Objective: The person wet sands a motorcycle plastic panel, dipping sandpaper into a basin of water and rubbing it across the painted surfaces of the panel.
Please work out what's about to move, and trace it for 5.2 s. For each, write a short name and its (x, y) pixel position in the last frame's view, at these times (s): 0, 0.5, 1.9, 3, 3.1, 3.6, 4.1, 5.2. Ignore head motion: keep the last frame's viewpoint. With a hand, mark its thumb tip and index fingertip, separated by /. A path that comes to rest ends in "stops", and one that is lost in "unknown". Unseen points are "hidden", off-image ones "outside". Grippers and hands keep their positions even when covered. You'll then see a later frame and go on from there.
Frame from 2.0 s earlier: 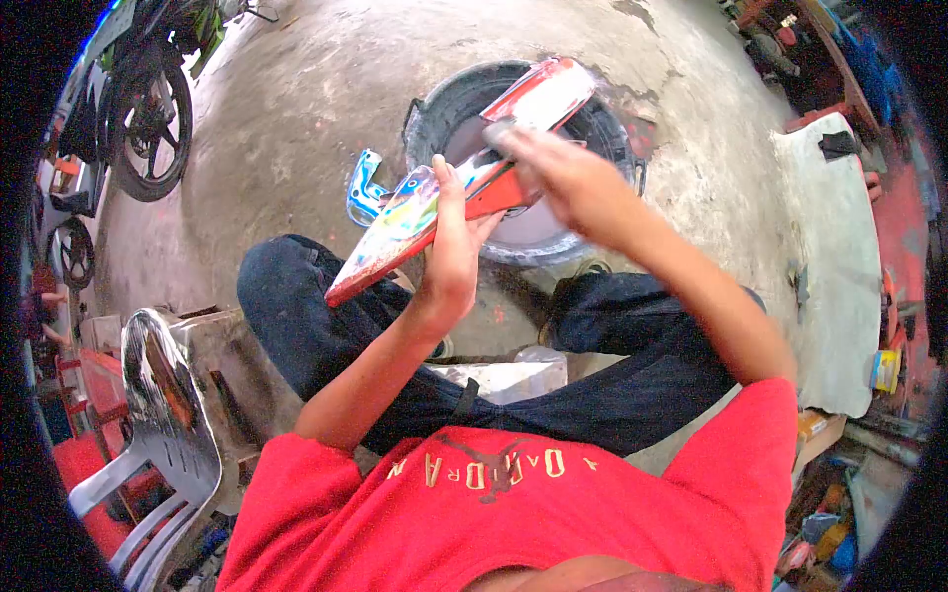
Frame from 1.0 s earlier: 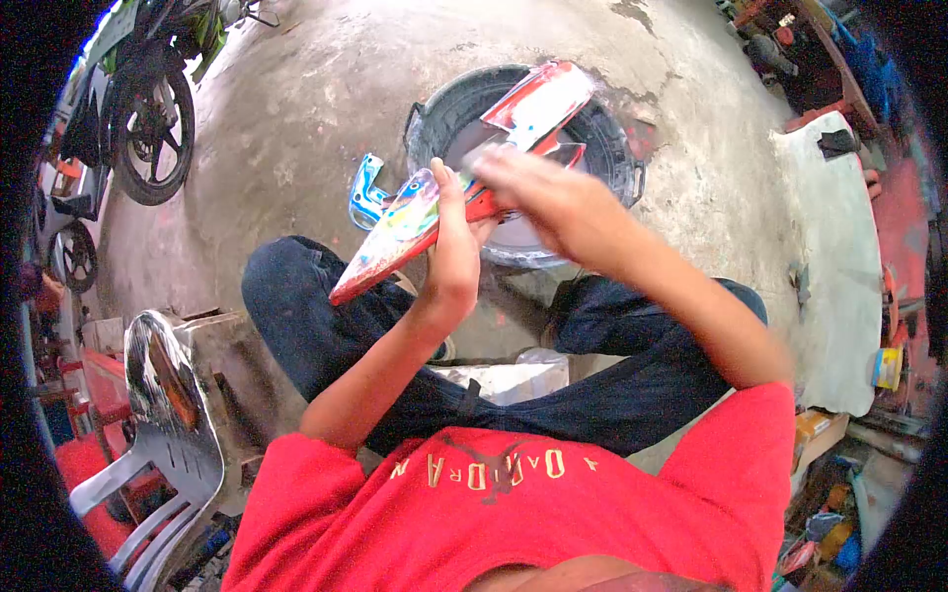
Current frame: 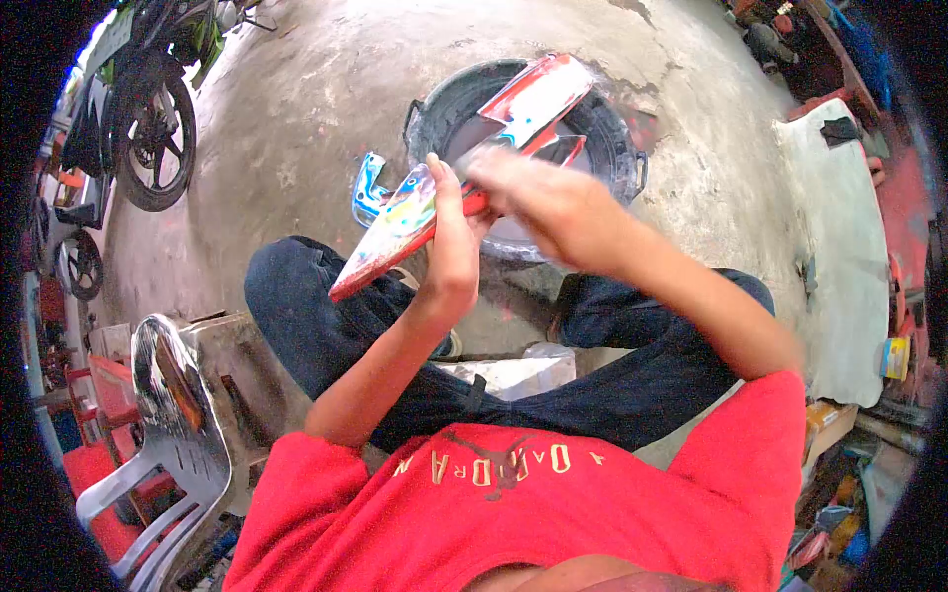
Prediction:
red and white painted motorcycle panel: (462, 178) (482, 173) (468, 189) (460, 173) (461, 172) (469, 168) (477, 161) (503, 183)
dark sandpaper sheet: (471, 160) hidden (480, 164) (546, 196) (548, 200) (539, 200) (530, 208) (548, 83)
left hand: (432, 159)/(479, 155) (441, 163)/(483, 158) (432, 152)/(482, 149) (419, 145)/(467, 141) (419, 144)/(467, 140) (428, 143)/(478, 141) (434, 139)/(487, 136) (474, 146)/(505, 143)
right hand: (521, 198)/(486, 161) (545, 163)/(511, 126) (524, 178)/(506, 155) (549, 197)/(552, 194) (548, 206)/(549, 200) (538, 208)/(541, 198) (525, 206)/(528, 200) (543, 97)/(541, 64)

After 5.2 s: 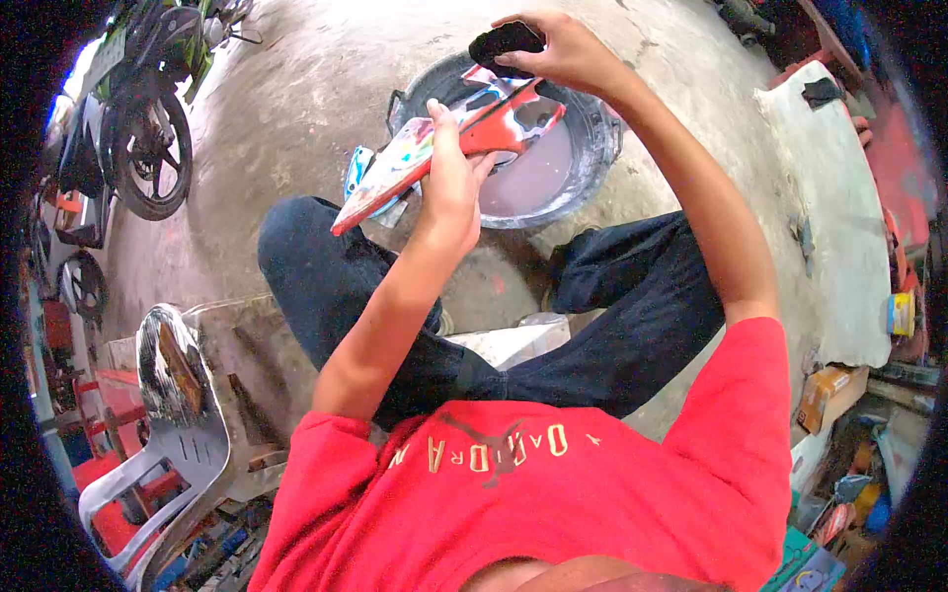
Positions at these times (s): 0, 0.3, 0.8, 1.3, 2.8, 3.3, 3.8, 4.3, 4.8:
red and white painted motorcycle panel: (467, 133) (457, 129) (433, 139) (445, 121) (432, 127) (441, 126) (436, 125) (424, 132) (440, 127)
dark sandpaper sheet: (504, 49) (504, 45) (437, 122) (490, 63) (437, 112) (472, 89) (468, 86) (438, 113) (509, 80)
left hand: (435, 99)/(468, 102) (424, 98)/(462, 99) (394, 113)/(439, 108) (400, 125)/(435, 121) (401, 111)/(448, 107) (399, 109)/(450, 106) (391, 116)/(448, 105) (381, 108)/(448, 106) (387, 114)/(444, 107)
right hand: (500, 60)/(496, 34) (493, 40)/(498, 43) (458, 119)/(432, 93) (487, 85)/(478, 76) (472, 137)/(453, 107) (488, 108)/(470, 81) (482, 126)/(466, 94) (476, 138)/(454, 102) (503, 108)/(499, 85)

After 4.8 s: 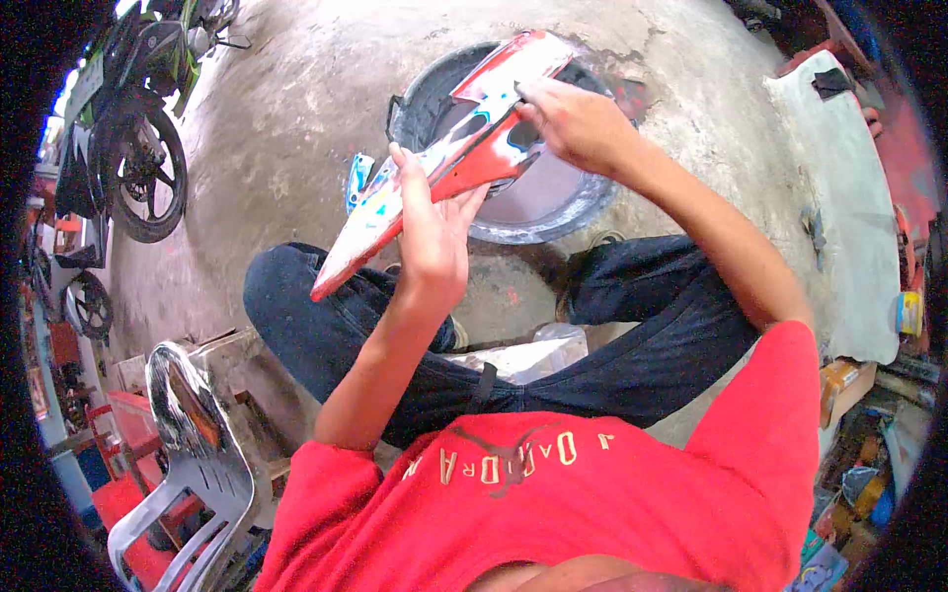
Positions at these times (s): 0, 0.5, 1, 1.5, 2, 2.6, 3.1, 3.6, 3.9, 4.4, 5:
red and white painted motorcycle panel: (449, 158) (442, 166) (449, 158) (450, 159) (453, 159) (440, 160) (459, 178) hidden hidden hidden hidden
dark sandpaper sheet: (523, 93) (479, 137) (517, 99) (481, 123) (477, 134) (471, 150) (516, 120) (457, 156) (474, 157) (429, 238) (444, 224)
left hand: (386, 149)/(451, 131) (394, 153)/(455, 135) (389, 154)/(449, 137) (393, 153)/(454, 136) (396, 154)/(455, 136) (398, 157)/(452, 142) (480, 165)/(490, 142) unknown
right hand: (518, 127)/(511, 99) (490, 166)/(478, 138) (523, 123)/(518, 103) (494, 155)/(485, 123) (507, 138)/(502, 113) (477, 195)/(456, 159) (522, 121)/(503, 103) (481, 190)/(467, 144) (473, 239)/(435, 188) (463, 308)/(414, 267) (469, 283)/(422, 243)

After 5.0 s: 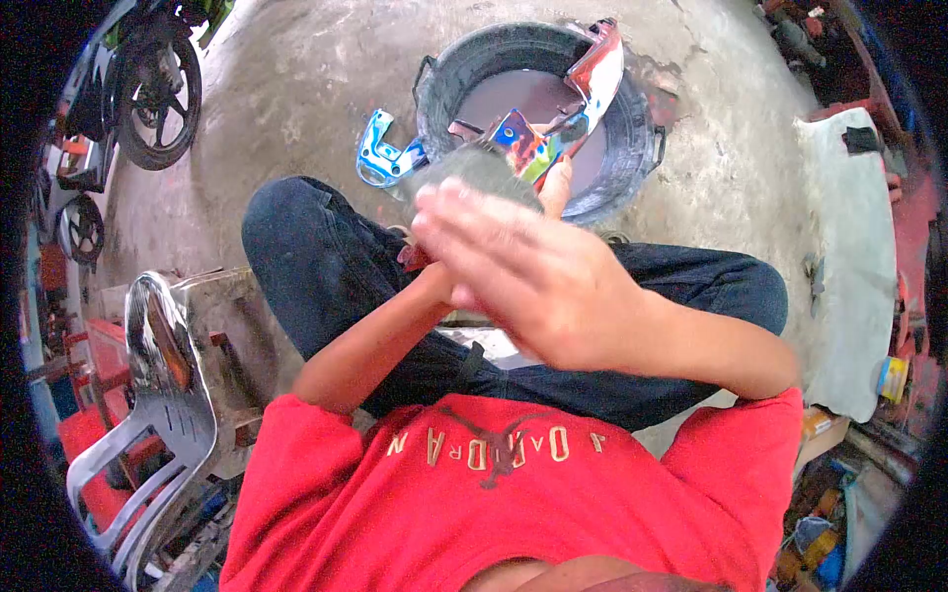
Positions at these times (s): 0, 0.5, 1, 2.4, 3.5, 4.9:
dark sandpaper sheet: (471, 181) (519, 97) (467, 186) (516, 91) (601, 55) (445, 167)
right hand: (485, 249)/(444, 196) (522, 190)/(492, 129) (489, 266)/(455, 211) (546, 140)/(524, 97) (591, 48)/(584, 28) (502, 207)/(465, 132)

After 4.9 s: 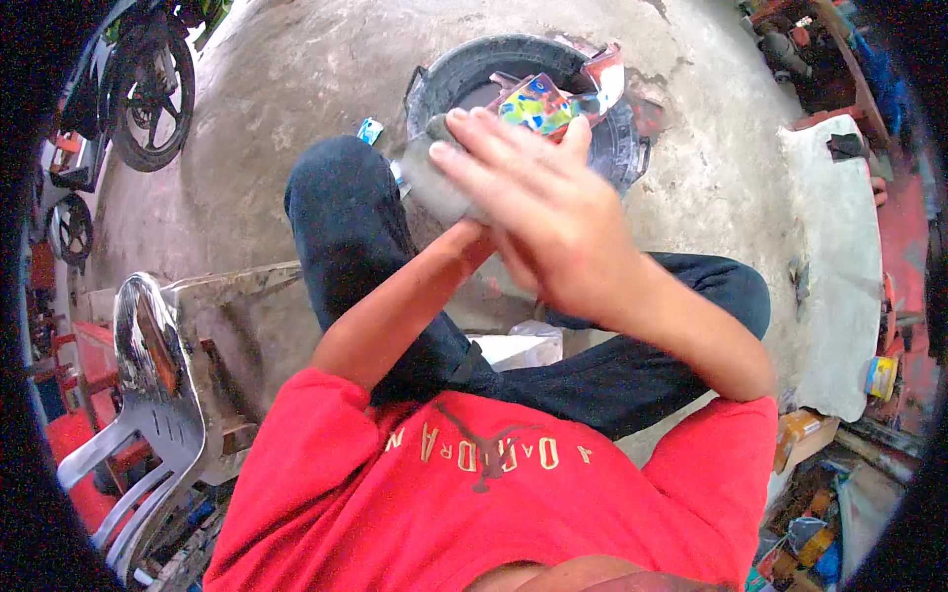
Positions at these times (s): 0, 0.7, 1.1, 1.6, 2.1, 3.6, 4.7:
red and white painted motorcycle panel: (542, 110) (525, 129) (543, 115) (529, 126) (532, 130) (504, 137) (507, 134)
dark sandpaper sheet: (440, 172) (560, 74) (594, 67) (602, 67) (458, 158) (519, 111) (524, 113)
left hand: (584, 150)/(586, 136) (602, 129)/(591, 90) (503, 70)/(563, 70) (472, 77)/(540, 88) (461, 96)/(530, 96) (460, 93)/(521, 83) (461, 93)/(525, 88)
right hand: (493, 211)/(460, 138) (561, 75)/(554, 74) (600, 54)/(572, 59) (593, 85)/(579, 73) (503, 202)/(477, 146) (527, 165)/(517, 122) (523, 167)/(513, 116)

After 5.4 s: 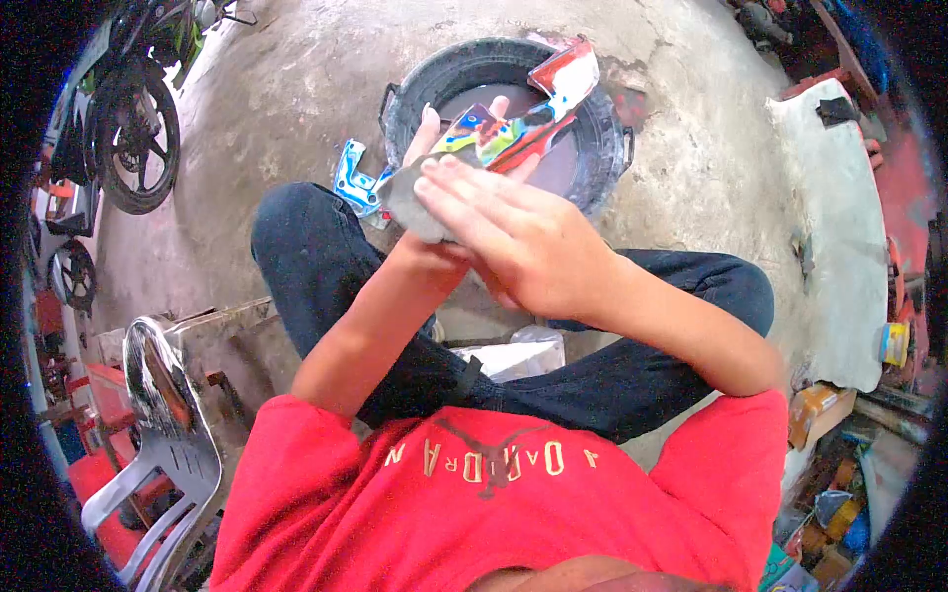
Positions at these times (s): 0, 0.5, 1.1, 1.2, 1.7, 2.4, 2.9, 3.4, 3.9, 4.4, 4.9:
red and white painted motorcycle panel: (501, 138) (510, 131) (502, 139) (508, 133) (494, 144) (506, 132) (486, 136) (457, 130) (463, 109) (478, 113) (495, 137)
dark sandpaper sheet: (419, 200) (429, 159) (411, 192) (422, 179) (419, 228) (631, 67) (598, 128) (507, 178) (508, 184) (564, 162) (579, 67)
left hand: (422, 111)/(501, 101) (428, 113)/(495, 104) (427, 109)/(500, 102) (431, 111)/(497, 104) (433, 111)/(505, 104) (429, 95)/(506, 89) (410, 121)/(477, 100) (384, 111)/(451, 89) (401, 78)/(471, 69) (412, 78)/(496, 73) (418, 110)/(487, 92)
right hand: (482, 222)/(443, 165) (478, 219)/(448, 162) (472, 228)/(438, 178) (479, 207)/(446, 159) (484, 233)/(444, 182) (642, 54)/(629, 59) (598, 149)/(612, 149) (502, 192)/(511, 189) (503, 193)/(509, 187) (553, 162)/(563, 158) (573, 80)/(587, 75)

